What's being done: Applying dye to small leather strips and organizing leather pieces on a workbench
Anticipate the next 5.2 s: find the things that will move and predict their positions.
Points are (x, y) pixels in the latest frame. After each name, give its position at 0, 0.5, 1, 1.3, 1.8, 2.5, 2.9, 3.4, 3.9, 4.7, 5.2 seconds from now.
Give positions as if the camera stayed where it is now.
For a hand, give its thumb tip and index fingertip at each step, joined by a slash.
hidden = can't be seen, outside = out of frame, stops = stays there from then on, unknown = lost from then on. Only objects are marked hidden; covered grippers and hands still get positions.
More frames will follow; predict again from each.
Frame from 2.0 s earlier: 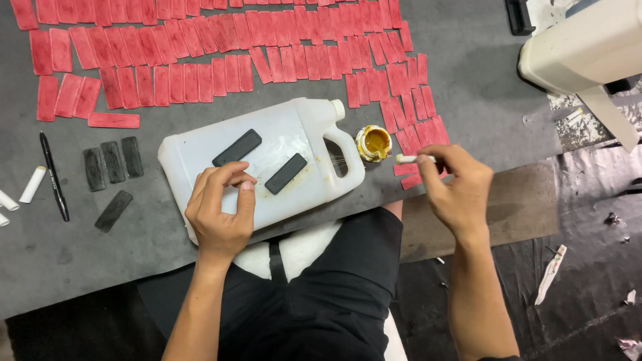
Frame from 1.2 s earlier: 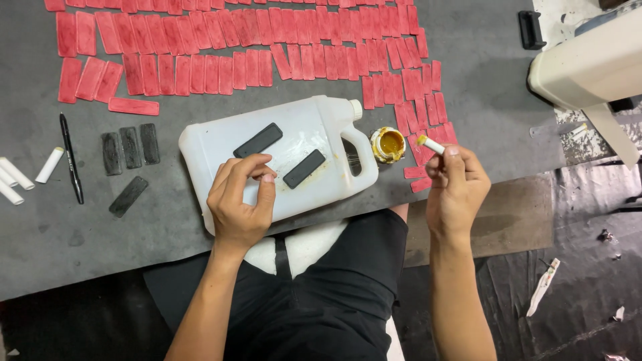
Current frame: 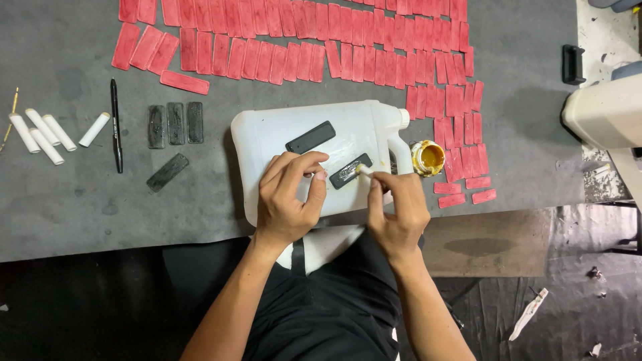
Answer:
white applicator stick: (369, 172) (348, 179) (363, 169) (358, 171) (360, 180) (351, 186) (368, 174) (360, 180) (365, 166) (377, 158) (366, 180)
right hand: (378, 177)/(372, 174) (357, 184)/(353, 184) (371, 174)/(366, 172) (368, 174)/(362, 174) (369, 179)/(366, 180) (361, 186)/(357, 187) (379, 180)/(373, 178) (369, 184)/(364, 185) (372, 169)/(368, 168) (389, 161)/(384, 161) (375, 186)/(369, 187)

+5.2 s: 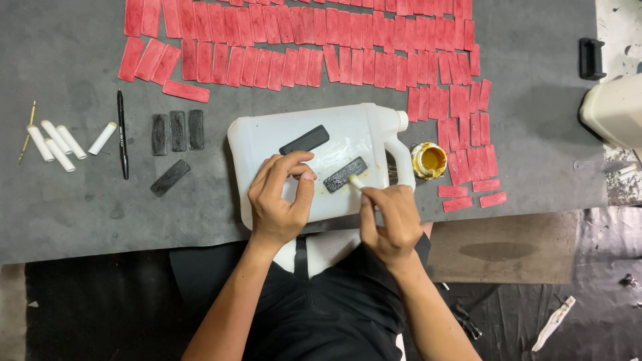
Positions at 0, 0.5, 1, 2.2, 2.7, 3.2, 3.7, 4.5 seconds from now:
white applicator stick: (358, 183) (357, 180) (360, 174) (338, 206) (394, 191) (397, 192) (397, 193) (403, 190)
left hand: (305, 169)/(313, 157) (305, 170)/(313, 158) (304, 171)/(314, 160) (301, 171)/(314, 162) (327, 202)/(334, 179) (336, 217)/(338, 191) (335, 193)/(331, 182) (324, 190)/(324, 173)
right hand: (366, 190)/(361, 191) (367, 188)/(362, 187) (369, 178)/(363, 177) (345, 212)/(340, 212) (411, 199)/(407, 194) (412, 199)/(410, 192) (414, 201)/(413, 195) (420, 197)/(418, 195)

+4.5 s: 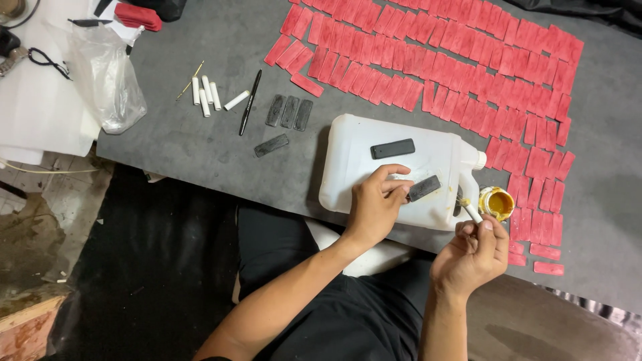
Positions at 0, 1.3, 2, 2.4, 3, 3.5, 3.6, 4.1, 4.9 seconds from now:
white applicator stick: (472, 213) (464, 211) (459, 207) (458, 208) (464, 212) (473, 230) (475, 233) (484, 239) (514, 207)
black leather strip: (423, 189) (312, 159) (292, 151) stops
black leather strip: (392, 149) (392, 149) (392, 149) (392, 149) (392, 149) (392, 149) (395, 160) (418, 174) (407, 153)
left hand: (402, 189)/(408, 175) (296, 175)/(293, 167) (280, 162)/(279, 159) (278, 163)/(281, 159) (296, 151)/(294, 145) (385, 160)/(390, 148) (389, 169)/(397, 154) (414, 185)/(420, 173) (404, 155)/(405, 143)
right hand: (487, 222)/(486, 220) (478, 223)/(475, 220) (475, 217)/(473, 215) (473, 219)/(470, 216) (480, 223)/(480, 218) (488, 241)/(487, 235) (490, 244)/(490, 237) (498, 251)/(496, 245) (517, 211)/(520, 205)

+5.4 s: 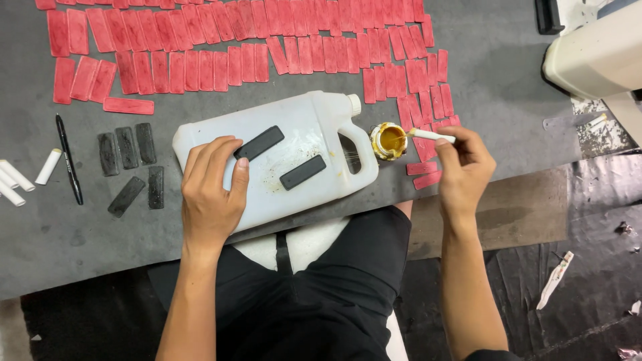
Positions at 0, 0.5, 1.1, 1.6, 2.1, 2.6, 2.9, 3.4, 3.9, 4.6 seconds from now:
white applicator stick: (431, 135) (434, 159) (318, 179) (318, 169) (299, 179) (296, 185) (393, 159) (395, 138) (411, 155) (442, 168)
right hand: (441, 142)/(441, 132) (452, 157)/(449, 151) (328, 185)/(327, 176) (328, 179)/(323, 173) (310, 185)/(305, 183) (306, 193)/(303, 190) (405, 165)/(401, 159) (401, 138)/(400, 135) (423, 155)/(418, 153) (458, 173)/(459, 166)

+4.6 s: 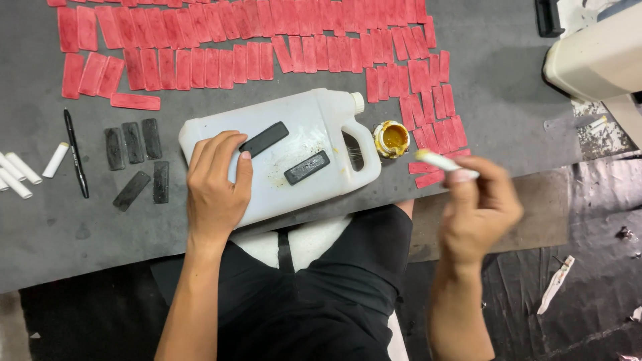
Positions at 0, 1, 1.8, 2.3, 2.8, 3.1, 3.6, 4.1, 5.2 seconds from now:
white applicator stick: (443, 163) (296, 181) (293, 177) (291, 181) (294, 184) (297, 183) (311, 173) (322, 158) (322, 151)
right hand: (460, 168)/(460, 161) (305, 184)/(301, 184) (305, 175)/(300, 176) (302, 177)/(297, 179) (305, 185)/(299, 186) (309, 184)/(302, 185) (321, 178)/(313, 178) (334, 161)/(329, 160) (336, 152)/(332, 153)

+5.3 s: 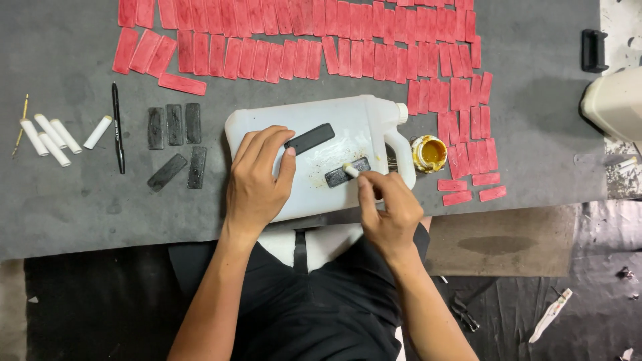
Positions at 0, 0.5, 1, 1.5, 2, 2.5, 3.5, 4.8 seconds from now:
white applicator stick: (353, 171) (363, 163) (369, 162) (377, 164) (354, 185) (369, 179) (357, 215) (393, 213)
left hand: (288, 146)/(293, 133) (288, 146)/(292, 134) (288, 146)/(293, 133) (289, 145)/(293, 133) (289, 146)/(294, 133) (290, 146)/(294, 134) (288, 163)/(300, 152) (340, 191)/(345, 183)
right hand: (361, 176)/(359, 177) (373, 165)/(370, 165) (382, 166)/(377, 167) (389, 163)/(385, 167) (362, 189)/(357, 191) (382, 183)/(376, 185) (370, 218)/(367, 215) (410, 217)/(404, 213)

